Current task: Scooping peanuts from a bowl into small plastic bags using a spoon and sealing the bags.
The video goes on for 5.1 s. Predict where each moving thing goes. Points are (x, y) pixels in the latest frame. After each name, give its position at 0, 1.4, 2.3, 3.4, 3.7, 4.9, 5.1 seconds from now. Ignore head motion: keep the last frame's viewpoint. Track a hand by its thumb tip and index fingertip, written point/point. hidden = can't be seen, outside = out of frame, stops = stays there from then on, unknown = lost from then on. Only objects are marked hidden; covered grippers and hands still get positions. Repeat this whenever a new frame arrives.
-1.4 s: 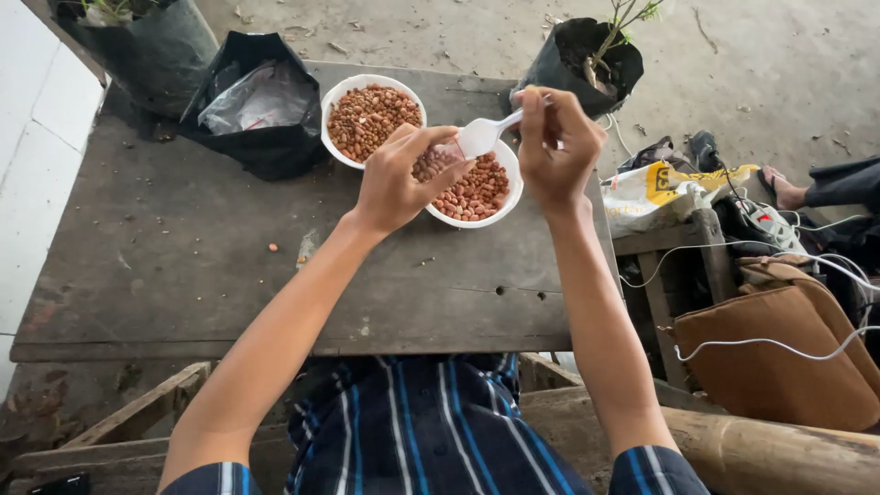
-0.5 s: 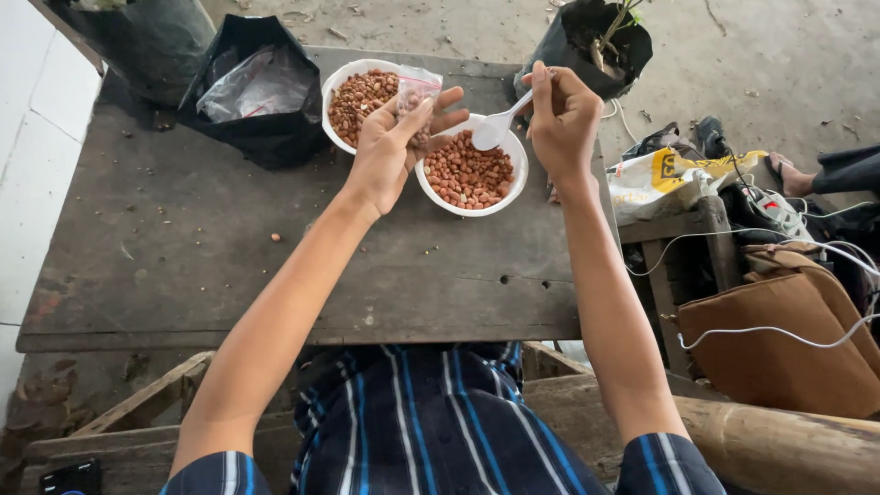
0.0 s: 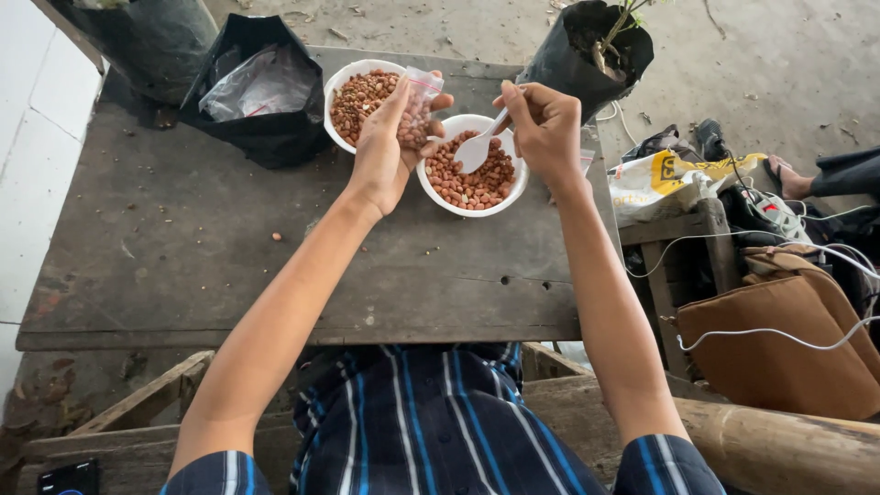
white plastic spoon: (483, 142) (518, 119) (508, 113) (519, 124) (516, 130) (493, 143) (510, 128)
small zip bag of peanuts: (417, 109) (441, 139) (453, 143) (415, 102) (435, 108) (428, 110) (446, 133)
left hand: (407, 83)/(439, 76) (474, 147)/(456, 116) (480, 155)/(466, 125) (424, 95)/(435, 87) (451, 122)/(463, 88) (420, 89)/(446, 99) (467, 140)/(465, 108)
right hand: (504, 86)/(495, 110) (549, 66)/(535, 97) (549, 74)/(535, 83) (552, 67)/(536, 89) (549, 66)/(533, 95) (519, 80)/(506, 110) (545, 67)/(527, 93)

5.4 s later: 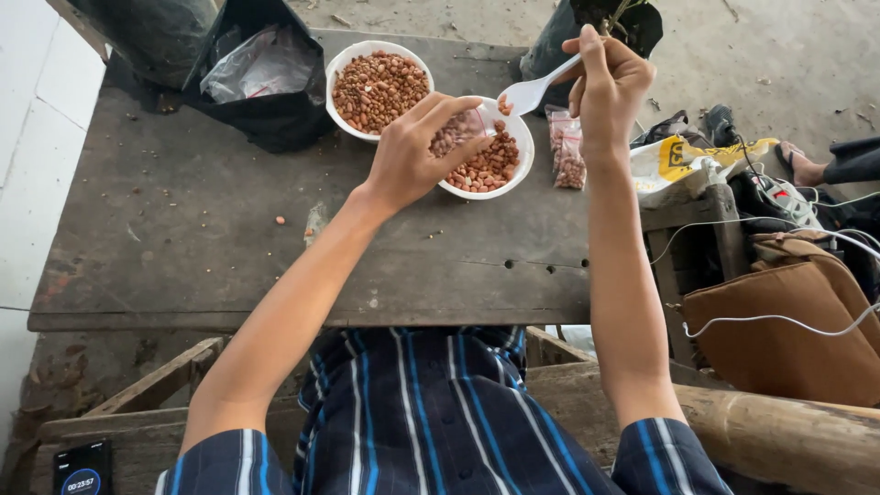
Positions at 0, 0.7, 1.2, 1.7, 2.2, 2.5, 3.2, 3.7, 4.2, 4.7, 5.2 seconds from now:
white plastic spoon: (539, 87) (522, 86) (488, 121) (492, 130) stops
small zip bag of peanuts: (458, 131) (460, 130) (415, 83) (442, 88) (443, 91) (460, 89) (469, 98) (456, 116) (444, 118) stops
left hand: (485, 141)/(479, 105) (488, 140)/(477, 103) (393, 53)/(432, 65) (456, 95)/(475, 85) (451, 92)/(465, 95) (476, 111)/(474, 104) (482, 124)/(480, 121) (470, 109)/(468, 112) (466, 120)/(463, 121) (467, 122)/(464, 126) (473, 114)/(462, 130)
right hand: (586, 29)/(559, 54) (567, 45)/(544, 50) (506, 83)/(510, 88) (518, 98)/(535, 120) (449, 137)/(441, 130) (462, 121)/(459, 121) (482, 94)/(479, 91) (476, 107)/(473, 111) (504, 91)/(488, 93) (497, 91)/(487, 99) (491, 97)/(482, 105)

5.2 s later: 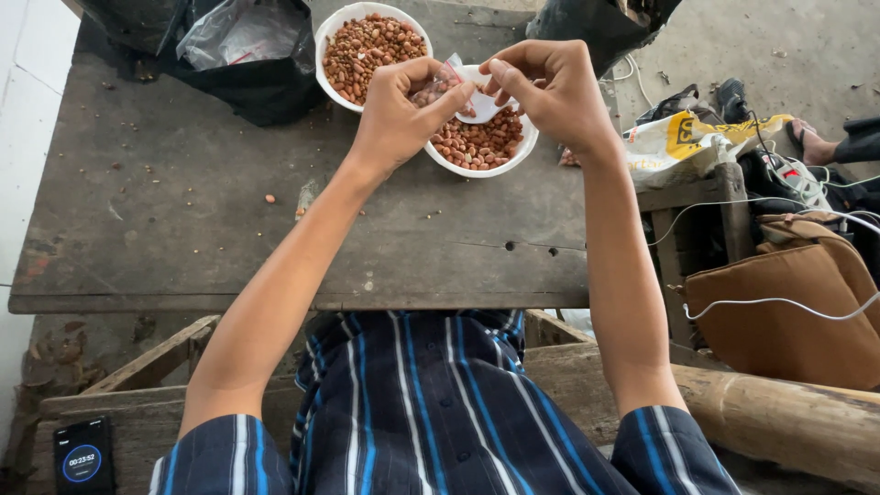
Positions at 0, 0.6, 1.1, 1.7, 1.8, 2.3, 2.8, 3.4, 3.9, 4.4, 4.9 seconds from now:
small zip bag of peanuts: (443, 89) (459, 83) (475, 79) (469, 94) (467, 101) (459, 85) (457, 88) (464, 92) (464, 94) (459, 85) (465, 97)
left hand: (473, 86)/(462, 103) (450, 53)/(479, 47) (455, 62)/(458, 49) (463, 73)/(468, 68) (463, 75)/(468, 75) (453, 58)/(453, 68) (447, 56)/(447, 64) (475, 94)/(474, 59) (461, 78)/(464, 66) (452, 65)/(453, 60) (464, 75)/(467, 67)
right hand: (493, 67)/(483, 76) (483, 59)/(484, 67) (493, 49)/(499, 63) (480, 65)/(482, 77) (471, 71)/(475, 80) (479, 70)/(485, 78) (480, 65)/(485, 77) (465, 72)/(470, 85) (474, 67)/(481, 75) (474, 61)/(480, 67) (473, 62)/(475, 71)

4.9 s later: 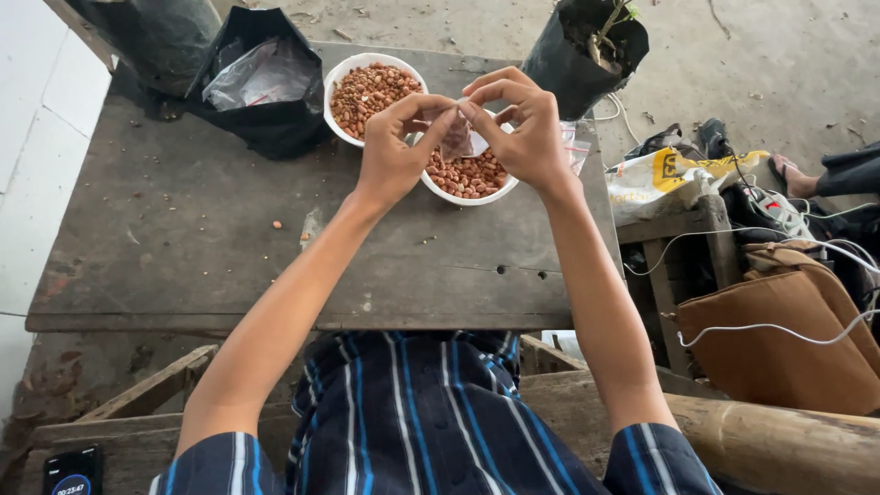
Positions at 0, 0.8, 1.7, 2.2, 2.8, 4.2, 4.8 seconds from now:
small zip bag of peanuts: (457, 133) (467, 134) (465, 109) (459, 122) (456, 128) (464, 120) (455, 130)
right hand: (463, 104)/(465, 112) (466, 112)/(466, 114) (471, 98)/(473, 96) (464, 104)/(454, 107) (462, 107)/(466, 109) (482, 92)/(482, 93) (460, 110)/(463, 117)

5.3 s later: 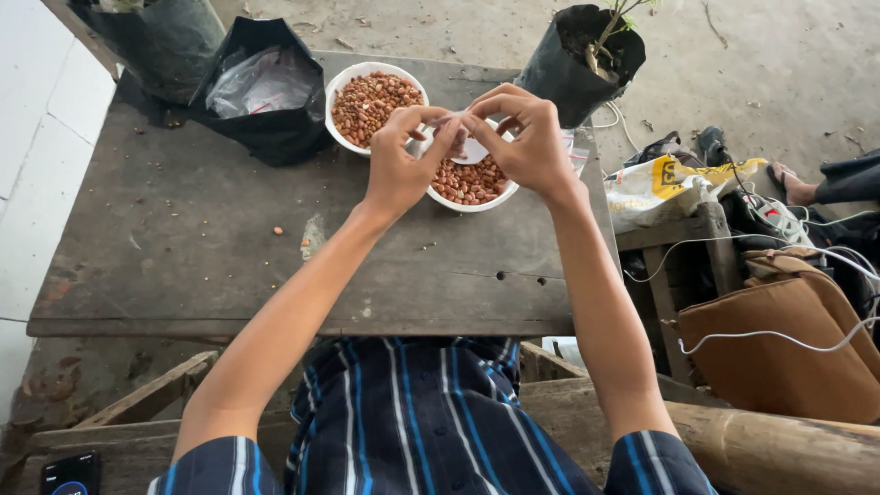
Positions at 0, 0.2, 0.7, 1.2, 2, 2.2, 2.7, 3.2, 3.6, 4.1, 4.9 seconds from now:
small zip bag of peanuts: (455, 136) (462, 135) (541, 154) (570, 184) (562, 183) stops
black plastic bag: (265, 124) (265, 124) (265, 124) (265, 124) (265, 124) (265, 124) (265, 124) (309, 110) (315, 112) (326, 118) (315, 94)
clear plastic pack of zip bags: (263, 85) (263, 85) (263, 85) (263, 85) (263, 85) (263, 85) (263, 85) (263, 85) (261, 60) (256, 49) (269, 64)
left hand: (457, 126)/(455, 124) (454, 121)/(455, 120) (513, 168)/(511, 133) (571, 295)/(587, 244) (563, 284)/(577, 238) (525, 293)/(553, 261) (343, 149)/(347, 134) (280, 67)/(264, 86) (262, 53)/(256, 79) (210, 33)/(217, 45) (275, 69)/(266, 69)
right hand: (462, 118)/(464, 125) (473, 115)/(473, 116) (556, 139)/(557, 137) (583, 168)/(584, 173) (606, 145)/(600, 148) (600, 129)/(600, 136) (391, 90)/(382, 73) (303, 66)/(301, 45) (332, 79)/(311, 74) (324, 93)/(329, 71) (343, 3)/outside

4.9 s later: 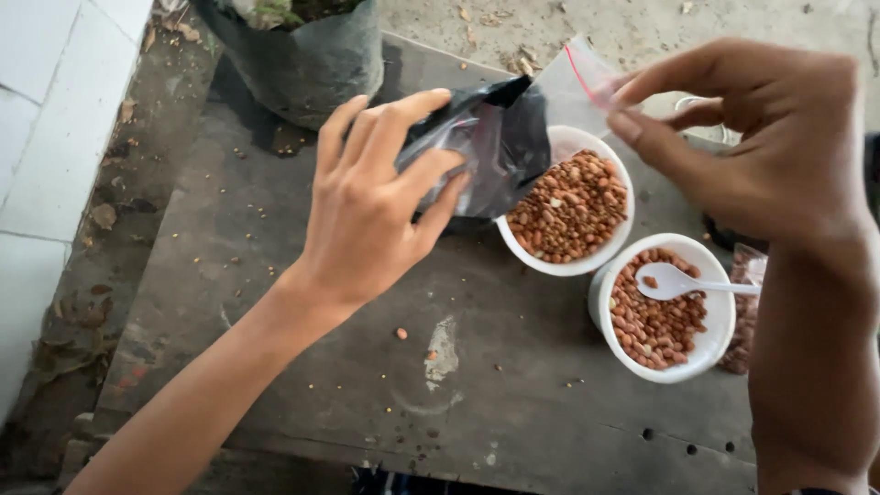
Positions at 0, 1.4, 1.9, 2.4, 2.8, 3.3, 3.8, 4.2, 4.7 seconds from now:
black plastic bag: (474, 158) (435, 159) (480, 177) (475, 198) (468, 187) (476, 183) (470, 190) (470, 184) (485, 181)
clear plastic pack of zip bags: (454, 151) (447, 174) stops
left hand: (464, 166)/(454, 166) (452, 173)/(420, 88) (385, 145)/(424, 131) (389, 142)/(397, 91) (442, 170)/(412, 86) (470, 199)/(427, 108) (424, 163)/(427, 120) (436, 164)/(421, 118) (515, 215)/(479, 169)
right hand: (613, 112)/(626, 99) (474, 149)/(456, 146) (513, 122)/(520, 134) (482, 204)/(488, 185) (503, 199)/(475, 175) (521, 170)/(513, 159) (485, 193)/(485, 187) (537, 158)/(543, 164) (519, 156)/(533, 165)

